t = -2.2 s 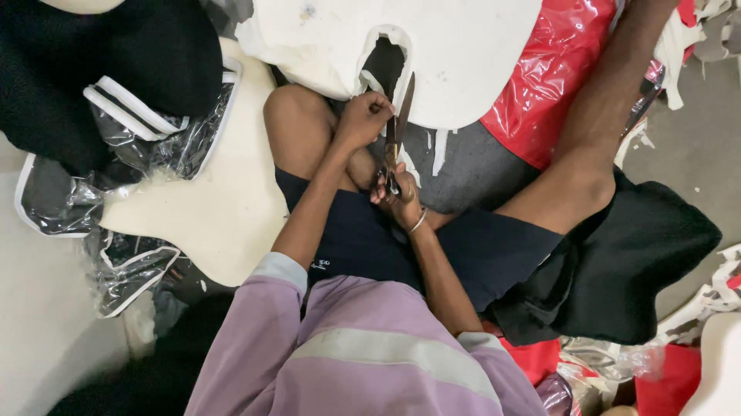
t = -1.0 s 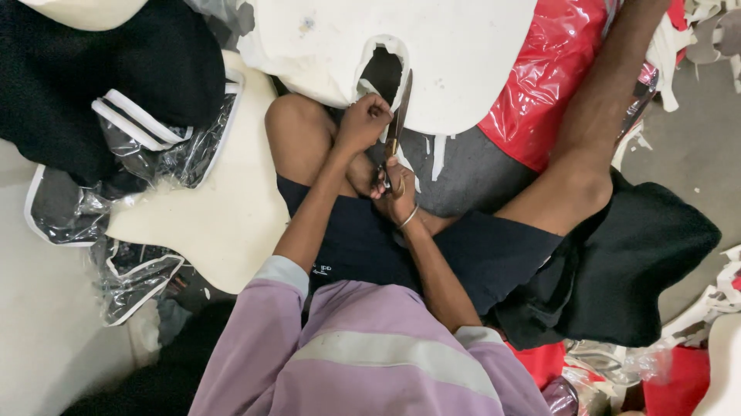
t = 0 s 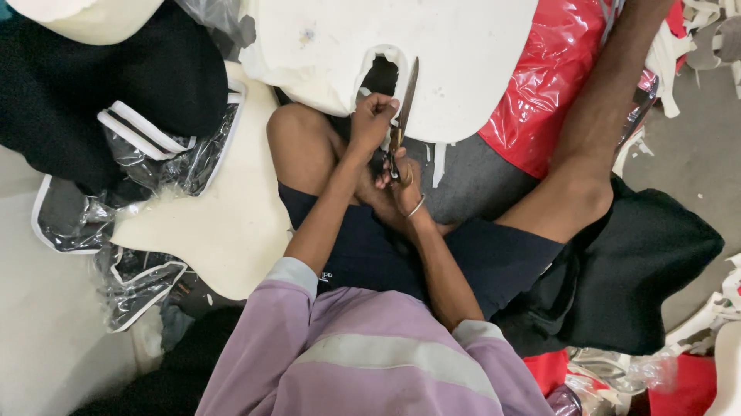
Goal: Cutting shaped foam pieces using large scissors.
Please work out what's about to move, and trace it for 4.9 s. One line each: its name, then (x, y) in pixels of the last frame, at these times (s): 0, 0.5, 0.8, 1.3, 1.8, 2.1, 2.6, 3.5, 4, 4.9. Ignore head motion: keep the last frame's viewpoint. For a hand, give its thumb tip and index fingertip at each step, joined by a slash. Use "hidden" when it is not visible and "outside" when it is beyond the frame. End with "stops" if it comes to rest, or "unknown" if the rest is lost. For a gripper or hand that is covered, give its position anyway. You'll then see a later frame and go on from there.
large brass-handled scissors: (398, 129) (403, 136) (406, 141) (412, 149) (419, 166) (418, 149) (420, 130) (432, 117) (443, 105) (449, 85)
white foam seat cushion with U-shaped notch: (394, 35) (393, 34) (394, 34) (396, 33) (387, 35) (389, 31) (387, 29) (384, 22) (390, 20) (386, 15)
left hand: (397, 101)/(396, 106) (395, 103)/(394, 108) (394, 105)/(394, 108) (392, 107)/(391, 110) (398, 79)/(394, 87) (395, 81)/(389, 93) (394, 85)/(389, 95) (393, 88)/(387, 98) (391, 93)/(386, 101) (388, 93)/(385, 101)
right hand: (404, 148)/(386, 167) (403, 157)/(395, 177) (404, 163)/(398, 183) (406, 168)/(406, 190) (422, 189)/(418, 208) (429, 166)/(421, 191) (426, 154)/(427, 174) (441, 138)/(450, 161) (447, 129)/(466, 144) (459, 106)/(481, 115)

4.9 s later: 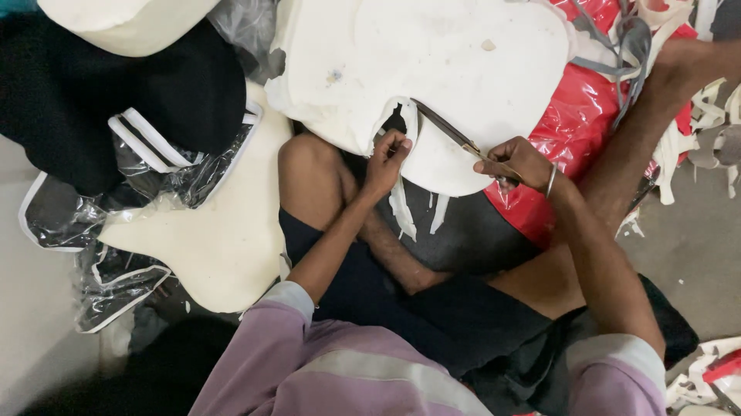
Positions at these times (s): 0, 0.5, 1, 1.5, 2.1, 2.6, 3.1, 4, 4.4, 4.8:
large brass-handled scissors: (469, 147) (480, 154) (541, 224) (602, 320) (459, 257) (442, 243) (439, 238) (436, 237) (436, 243) (475, 240)
white foam seat cushion with U-shaped notch: (419, 75) (420, 76) (415, 61) (475, 185) (470, 195) (470, 193) (468, 191) (467, 188) (462, 194) (458, 199)
left hand: (410, 143)/(406, 149) (416, 138)/(401, 123) (421, 65)/(403, 63) (465, 163)/(435, 140) (439, 173)/(424, 174) (435, 175)/(427, 176) (430, 179)/(424, 179) (429, 184)/(421, 184) (444, 166)/(419, 175) (433, 175)/(425, 174)
right hand: (476, 167)/(495, 179) (491, 181)/(515, 188) (523, 252)/(519, 256) (577, 370)/(561, 351) (475, 278)/(450, 297) (460, 256)/(436, 280) (445, 251)/(429, 274) (436, 254)/(428, 274) (437, 260)/(431, 282) (489, 252)/(489, 277)

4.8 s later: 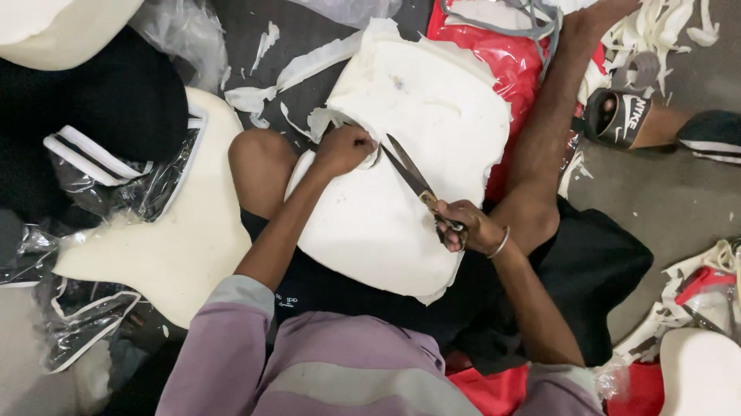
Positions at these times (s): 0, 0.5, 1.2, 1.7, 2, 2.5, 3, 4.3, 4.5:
large brass-handled scissors: (426, 195) (460, 187) (444, 210) (422, 214) (429, 196) (431, 193) (417, 171) (416, 154) (415, 152)
white foam seat cushion with U-shaped notch: (405, 164) (392, 178) (393, 174) (391, 173) (398, 162) (406, 148) (409, 143) (400, 134) (399, 133)
left hand: (376, 146)/(370, 148) (398, 139)/(351, 134) (396, 132)/(375, 116) (390, 121)/(378, 129) (388, 125)/(383, 122) (389, 115)/(383, 119) (391, 115)/(384, 121) (384, 119)/(378, 125) (383, 119)/(377, 125)
right hand: (441, 203)/(448, 229) (467, 209)/(465, 226) (447, 236)/(431, 247) (425, 235)/(415, 250) (429, 216)/(417, 231) (450, 205)/(435, 229) (433, 175)/(428, 205) (423, 168)/(432, 189) (422, 167)/(433, 188)

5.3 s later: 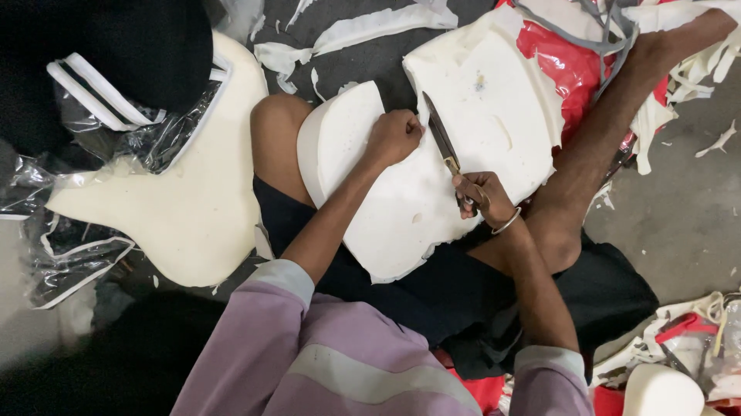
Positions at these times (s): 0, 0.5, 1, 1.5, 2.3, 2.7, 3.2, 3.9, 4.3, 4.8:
large brass-handled scissors: (449, 159) (452, 159) (448, 149) (441, 137) (440, 141) (433, 133) (421, 118) (421, 133) (415, 113) (418, 108)
thin white foam trimming strip: hidden (422, 107) (416, 107) (412, 108) (403, 96) (406, 107) stops
left hand: (421, 129)/(413, 134) (432, 92)/(411, 95) (412, 96)/(411, 103) (407, 96)/(408, 106) (408, 77)/(399, 81) (398, 77)/(396, 82) (393, 78)/(394, 80) (384, 71)/(390, 77) (386, 72)/(392, 77) (392, 77)/(397, 81)
right hand: (455, 177)/(462, 200) (451, 180)/(461, 200) (452, 168)/(459, 188) (445, 153)/(459, 172) (441, 161)/(456, 178) (438, 149)/(448, 170) (425, 134)/(438, 157) (426, 153)/(434, 173) (413, 129)/(425, 153) (421, 121)/(425, 148)

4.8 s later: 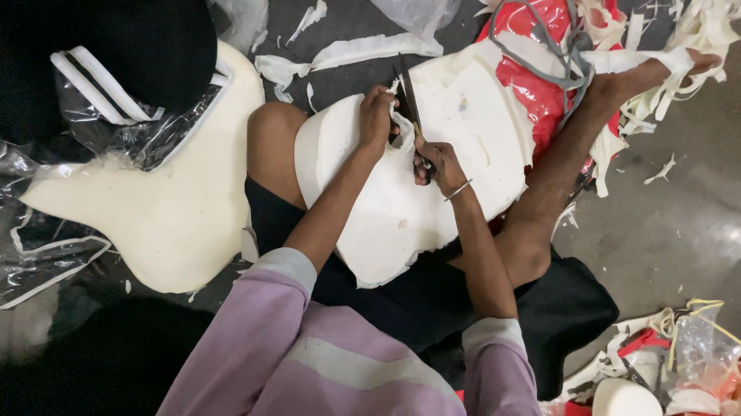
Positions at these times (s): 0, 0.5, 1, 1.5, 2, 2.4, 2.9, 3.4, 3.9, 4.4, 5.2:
large brass-handled scissors: (416, 125) (417, 122) (463, 196) (506, 250) (501, 249) (514, 262) (493, 259) (547, 294) (542, 298) (542, 283) (485, 255)
white foam seat cushion with U-shaped notch: (417, 162) (417, 162) (418, 169) (440, 163) (428, 164) (469, 191) (442, 97) (582, 98) (419, 90) (487, 116) (378, 122)
left hand: (389, 95)/(395, 99) (389, 94)/(394, 96) outside (371, 105)/(375, 77) (368, 100)/(335, 58) (410, 193)/(425, 136) (397, 53)/(389, 8) (364, 50)/(414, 11) (321, 55)/(343, 54) (332, 38)/outside (282, 84)/(284, 66)
right hand: (418, 136)/(421, 163) (422, 127)/(419, 155) (454, 218)/(445, 233) (493, 267)/(475, 274) (488, 267)/(469, 274) (494, 277)/(478, 281) (478, 274)/(461, 282) (528, 302)/(506, 302) (531, 307)/(508, 305) (530, 293)/(509, 293) (471, 266)/(454, 276)

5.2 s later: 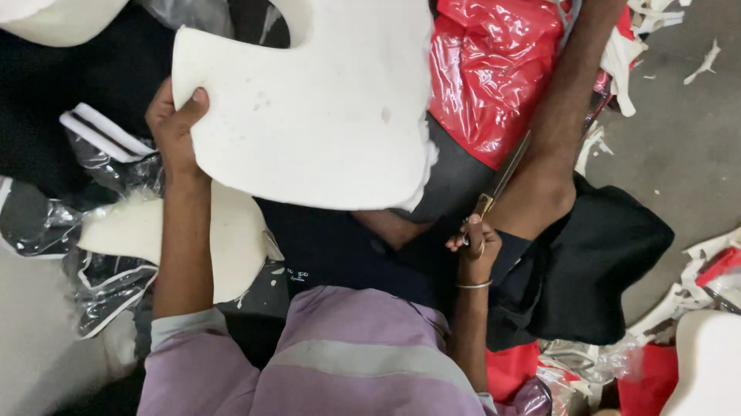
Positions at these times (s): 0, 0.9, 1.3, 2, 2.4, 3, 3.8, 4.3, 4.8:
large brass-handled scissors: (487, 200) (420, 203) (403, 187) (409, 144) (410, 142) (413, 141) (414, 143) (442, 155) (460, 185)
white foam seat cushion with U-shaped notch: (318, 98) (308, 84) (330, 78) (337, 81) (339, 78) (339, 78) (335, 80) (335, 80) (316, 79)
left hand: (208, 91)/(210, 75) (361, 149)/(352, 139) (385, 131)/(373, 119) (388, 128)/(396, 144) (392, 124)/(396, 135) (394, 123)/(395, 126) (388, 130)/(384, 123) (388, 131)/(385, 120) (352, 131)/(366, 121)
right hand: (475, 216)/(462, 231) (406, 220)/(404, 235) (381, 202)/(387, 213) (385, 166)/(396, 166) (385, 159)/(396, 164) (389, 156)/(400, 161) (395, 164)/(404, 163) (423, 172)/(419, 181) (428, 217)/(463, 202)

